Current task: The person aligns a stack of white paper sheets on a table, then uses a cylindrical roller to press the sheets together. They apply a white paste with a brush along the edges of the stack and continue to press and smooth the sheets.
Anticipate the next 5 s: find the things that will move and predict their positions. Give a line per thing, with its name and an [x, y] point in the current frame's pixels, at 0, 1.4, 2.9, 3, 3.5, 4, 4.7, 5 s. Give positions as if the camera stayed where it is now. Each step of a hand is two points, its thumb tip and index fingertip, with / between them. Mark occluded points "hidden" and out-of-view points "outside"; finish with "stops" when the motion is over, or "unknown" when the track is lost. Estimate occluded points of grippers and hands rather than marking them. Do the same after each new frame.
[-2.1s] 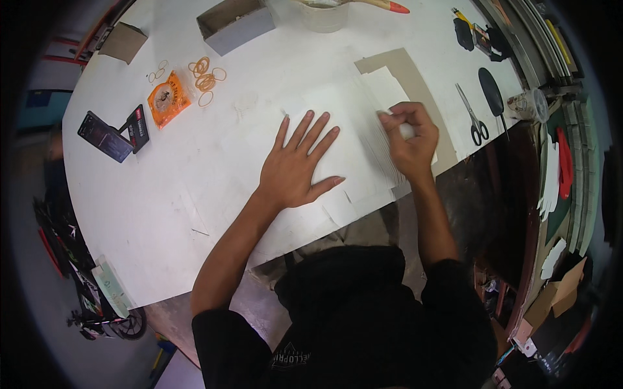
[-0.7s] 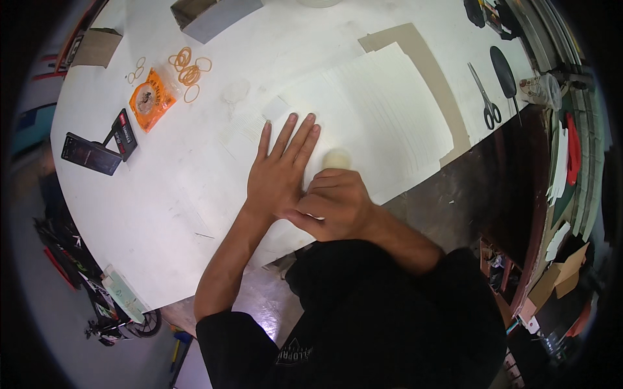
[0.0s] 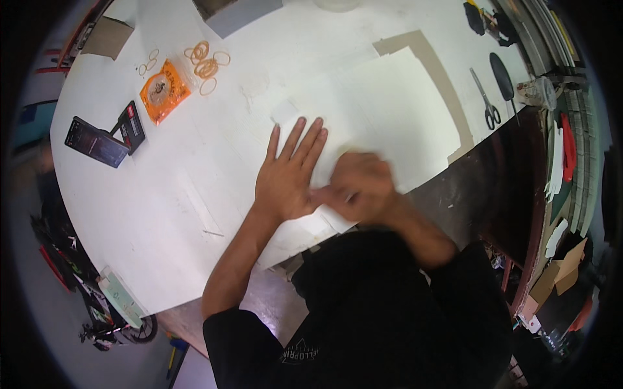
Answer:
stack of white paper sheets: [362, 131] [344, 142] [328, 162] [321, 161] [313, 165] [306, 168] stops
cream cylindrical roller: [350, 160] [329, 176] [293, 214] [276, 215] [275, 214] [308, 190] [306, 184] [293, 189]
left hand: [333, 185]/[322, 130] [313, 201]/[304, 145] [279, 210]/[281, 161] [279, 207]/[281, 160] [269, 216]/[235, 178] [280, 225]/[258, 184] [269, 229]/[248, 188] [263, 227]/[245, 190]
right hand: [316, 185]/[333, 189] [294, 204]/[300, 210] [259, 238]/[273, 245] [251, 248]/[267, 254] [242, 241]/[260, 246] [271, 215]/[284, 218] [259, 208]/[272, 206] [246, 214]/[263, 222]

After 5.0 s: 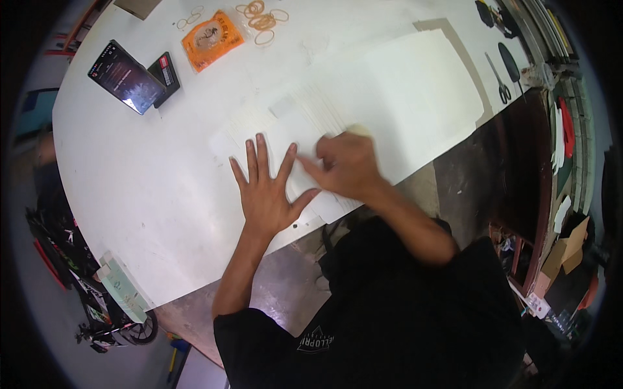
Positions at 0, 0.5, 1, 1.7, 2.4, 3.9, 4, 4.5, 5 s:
stack of white paper sheets: [362, 124] [369, 122] [384, 109] [397, 96] [394, 99] [384, 104] [384, 105] [372, 112] [376, 109]
cream cylindrical roller: [354, 135] [420, 149] [482, 168] [459, 87] [419, 101] [400, 107] [427, 95] [454, 120] [413, 105]
left hand: [309, 187]/[292, 146] [298, 188]/[281, 148] [354, 161]/[344, 99] [419, 130]/[414, 71] [400, 124]/[404, 75] [375, 120]/[391, 76] [381, 125]/[395, 76] [405, 145]/[395, 75] [384, 127]/[395, 75]
right hand: [300, 164]/[320, 170] [271, 204]/[287, 196] [512, 182]/[495, 167] [425, 97]/[438, 105] [381, 124]/[398, 129] [365, 133]/[392, 140] [397, 105]/[419, 115] [475, 118]/[473, 131] [376, 115]/[397, 127]

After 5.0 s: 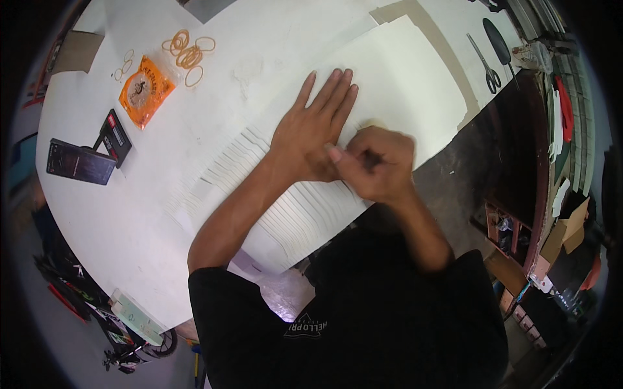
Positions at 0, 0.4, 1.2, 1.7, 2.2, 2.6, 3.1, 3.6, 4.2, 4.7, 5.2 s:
stack of white paper sheets: [329, 138] [324, 143] [325, 151] [317, 152] [319, 150] [307, 156] [297, 168] [315, 165] [311, 161] [305, 163] [309, 159]
cream cylindrical roller: [370, 133] [340, 155] [329, 221] [415, 156] [407, 148] [377, 185] [339, 227] [327, 214] [333, 207] [345, 154] [303, 180]
left hand: [345, 149]/[352, 86] [334, 147]/[346, 87] [363, 172]/[348, 86] [363, 172]/[348, 85] unknown
right hand: [324, 154]/[351, 164] [305, 188]/[325, 189] [280, 257]/[285, 248] [368, 132]/[379, 135] [359, 127]/[375, 136] [366, 122]/[381, 125] [285, 260]/[271, 235] [281, 249]/[282, 247] [282, 250]/[282, 241] [284, 184]/[297, 177] [262, 217]/[268, 209]

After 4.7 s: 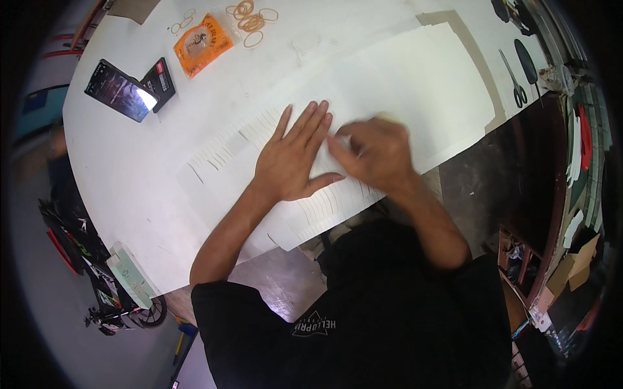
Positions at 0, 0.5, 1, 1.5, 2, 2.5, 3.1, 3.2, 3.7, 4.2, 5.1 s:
stack of white paper sheets: [346, 131] [351, 129] [334, 140] [363, 125] [378, 115] [428, 100] [413, 100] [411, 101] [405, 103] stops
cream cylindrical roller: [386, 124] [343, 143] [356, 208] [332, 208] [384, 213] [449, 160] [503, 107] [502, 104] stops
left hand: [332, 174]/[326, 113] [324, 168]/[319, 114] [333, 176]/[318, 116] [310, 172]/[291, 123] [272, 189]/[264, 182] [444, 127]/[451, 77] [453, 129]/[454, 75] [455, 128]/[455, 74] stops
right hand: [325, 143]/[339, 139] [297, 173]/[305, 165] [299, 252]/[303, 231] [286, 244]/[288, 239] [330, 276]/[329, 240] [491, 118]/[489, 122] [474, 87]/[479, 89] [472, 88]/[481, 89] [471, 88]/[481, 88] [472, 87]/[483, 92] [470, 87]/[482, 93]

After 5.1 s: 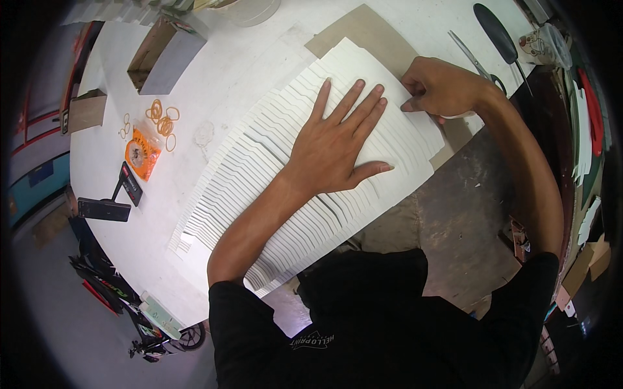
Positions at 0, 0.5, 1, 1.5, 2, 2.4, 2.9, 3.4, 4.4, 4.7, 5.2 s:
stack of white paper sheets: [316, 165] [313, 169] [307, 170] [308, 168] [308, 168] [310, 167] [309, 168] [309, 171] [280, 196] [280, 196] [273, 193]
cream cylindrical roller: [457, 115] hidden hidden hidden hidden hidden [441, 162] [473, 160] hidden hidden [198, 69]
right hand: [408, 108]/[427, 110] [428, 119]/[436, 113] [399, 137]/[403, 132] [398, 141]/[401, 141] [402, 137]/[403, 141] [396, 138]/[403, 139] [398, 138]/[403, 140] [435, 124]/[438, 123] [225, 70]/[205, 62] [217, 67]/[202, 68] [250, 135]/[239, 129]

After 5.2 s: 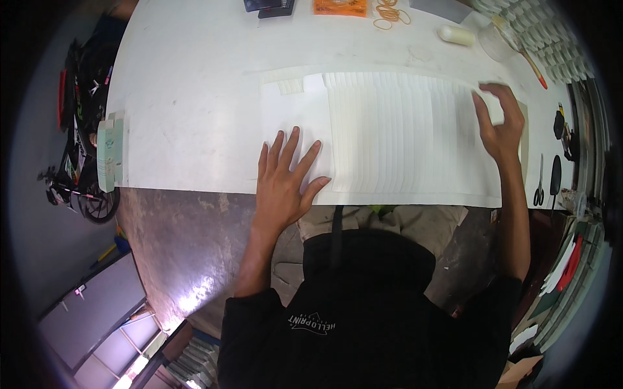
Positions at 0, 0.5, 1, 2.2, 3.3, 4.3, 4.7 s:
stack of white paper sheets: [387, 133] [389, 132] [423, 142] stops
paste brush with red-tipped handle: [522, 51] [522, 51] [522, 51] [541, 40] [519, 34] [538, 43] [539, 48]
left hand: [322, 177]/[316, 143] [320, 178]/[317, 146] [373, 154]/[378, 107] [495, 66]/[463, 10] [496, 64]/[467, 14] [491, 72]/[466, 17] [494, 72]/[468, 19]
right hand: [479, 96]/[483, 88] [519, 151]/[523, 144] [542, 89]/[560, 97] [552, 34]/[555, 36] [513, 26]/[522, 27] [542, 34]/[547, 37] [537, 38]/[547, 48]

